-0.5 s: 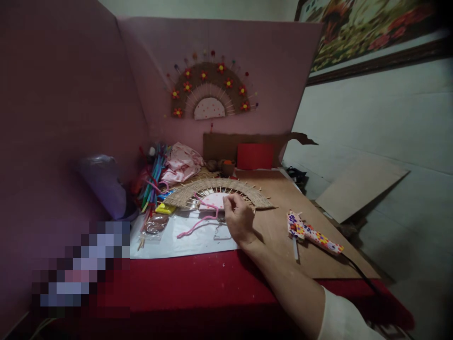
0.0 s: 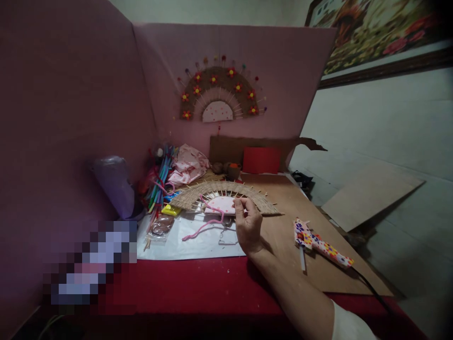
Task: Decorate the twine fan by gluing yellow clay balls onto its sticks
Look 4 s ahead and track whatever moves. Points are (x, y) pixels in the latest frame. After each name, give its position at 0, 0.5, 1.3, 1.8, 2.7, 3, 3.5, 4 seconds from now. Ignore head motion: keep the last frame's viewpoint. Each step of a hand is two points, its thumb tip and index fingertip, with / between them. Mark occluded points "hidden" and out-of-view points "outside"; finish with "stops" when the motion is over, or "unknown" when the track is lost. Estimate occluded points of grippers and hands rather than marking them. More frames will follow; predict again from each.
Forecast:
woven twine fan with pink dotted center: (222, 196) (222, 196) (226, 194) (224, 181) (216, 160) (231, 171) (230, 172) (228, 174)
pink pipe cleaner: (209, 223) (215, 219) (217, 215) (217, 213) (216, 206) stops
right hand: (239, 200)/(235, 204) (243, 197)/(238, 202) (227, 209)/(223, 210) (227, 208)/(222, 209) (228, 199)/(229, 196) (242, 190)/(242, 192) (242, 191)/(241, 193) (239, 193)/(236, 194)

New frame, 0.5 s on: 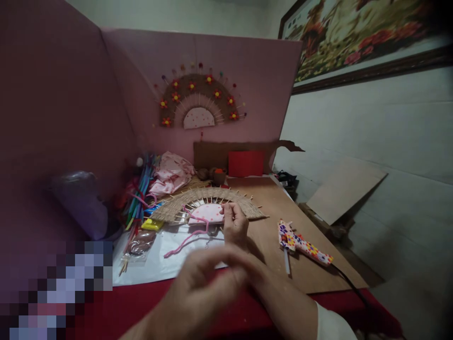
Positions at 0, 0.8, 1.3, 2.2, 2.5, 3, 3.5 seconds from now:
woven twine fan with pink dotted center: (208, 203) (209, 203) (206, 190) (196, 170) (212, 180) (210, 181) (208, 183)
pink pipe cleaner: (195, 234) (199, 228) (197, 226) (196, 219) stops
right hand: (225, 206)/(220, 211) (211, 219)/(207, 221) (208, 220)/(204, 222) (210, 210)/(211, 206) (222, 200)/(224, 201) (223, 200)/(223, 202) (220, 203)/(218, 203)

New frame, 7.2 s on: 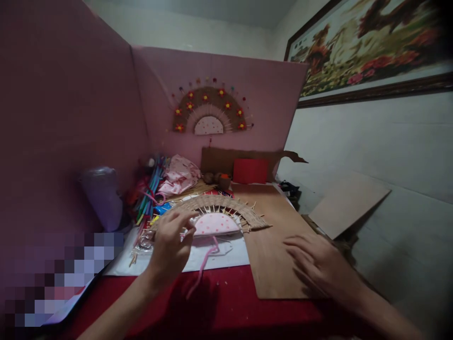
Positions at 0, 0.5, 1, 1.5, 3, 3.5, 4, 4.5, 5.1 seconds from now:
woven twine fan with pink dotted center: (214, 212) (211, 213) (211, 212) (209, 211) (218, 191) (217, 190) (212, 177) (177, 147) (166, 158)
left hand: (190, 227)/(200, 214) (188, 217)/(196, 210) (189, 216)/(196, 210) (197, 216)/(199, 211) (168, 197)/(171, 191) (167, 197)/(169, 192) (211, 210)/(206, 210) (195, 179)/(194, 179) (185, 187)/(181, 184)

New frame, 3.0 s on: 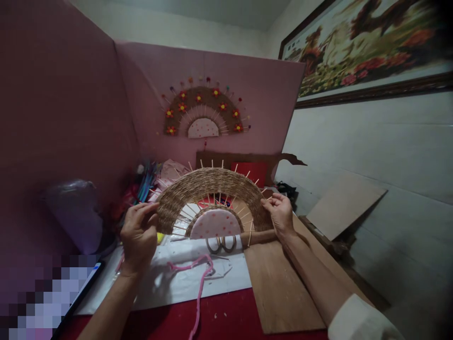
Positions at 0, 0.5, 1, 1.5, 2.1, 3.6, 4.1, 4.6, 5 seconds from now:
woven twine fan with pink dotted center: (214, 202) (213, 202) (208, 185) (164, 157) (150, 170) (152, 173) (158, 176) (161, 178) (160, 179)
gold-handled scissors: (221, 242) (221, 242) (221, 242) (221, 242) (215, 226) hidden (230, 211) stops
loose wooden stick: (251, 234) (251, 234) (251, 234) (251, 234) (251, 234) (251, 234) (251, 234) (256, 241) (260, 232)
left hand: (157, 213)/(159, 206) (155, 213)/(158, 206) (207, 228)/(201, 225) (187, 194)/(186, 192) (174, 203)/(171, 198) (174, 203)/(168, 200) (178, 205)/(174, 203) (182, 208)/(178, 204) (181, 208)/(177, 205)
right hand: (261, 199)/(271, 195) (261, 200)/(267, 200) (267, 197)/(273, 198) (239, 216)/(242, 222) (221, 235)/(226, 224) unknown

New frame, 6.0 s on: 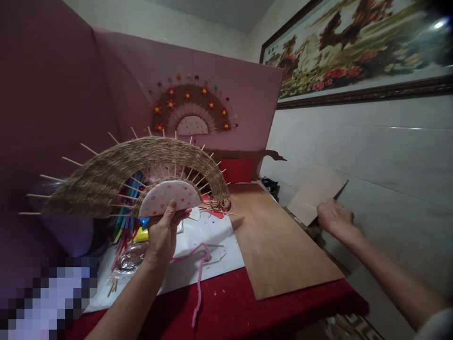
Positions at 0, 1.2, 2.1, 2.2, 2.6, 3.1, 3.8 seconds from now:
woven twine fan with pink dotted center: (159, 176) (171, 175) (191, 201) (192, 203) (194, 207) (197, 213) (199, 213)
pink pipe cleaner: (202, 259) (193, 242) (212, 253) stops
left hand: (180, 202)/(175, 202) (186, 204)/(185, 204) (197, 221)/(198, 222) (197, 222)/(198, 222) (200, 223)/(200, 224) (203, 228)/(209, 233) (210, 223)/(208, 232)
right hand: (315, 214)/(313, 217) (184, 229)/(179, 226) (224, 226)/(221, 220) (224, 228)/(220, 220) (225, 228)/(219, 222) (232, 230)/(224, 226) (272, 223)/(265, 219)

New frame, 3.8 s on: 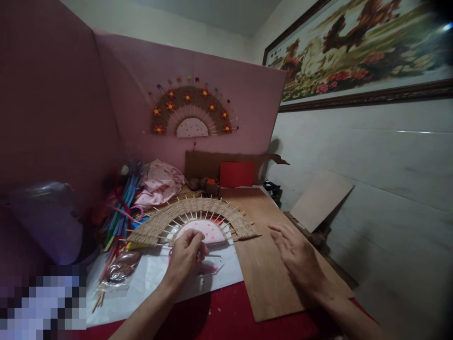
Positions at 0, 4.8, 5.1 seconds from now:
left hand: (207, 232)/(205, 241) (198, 238)/(201, 243) (197, 236)/(198, 242)

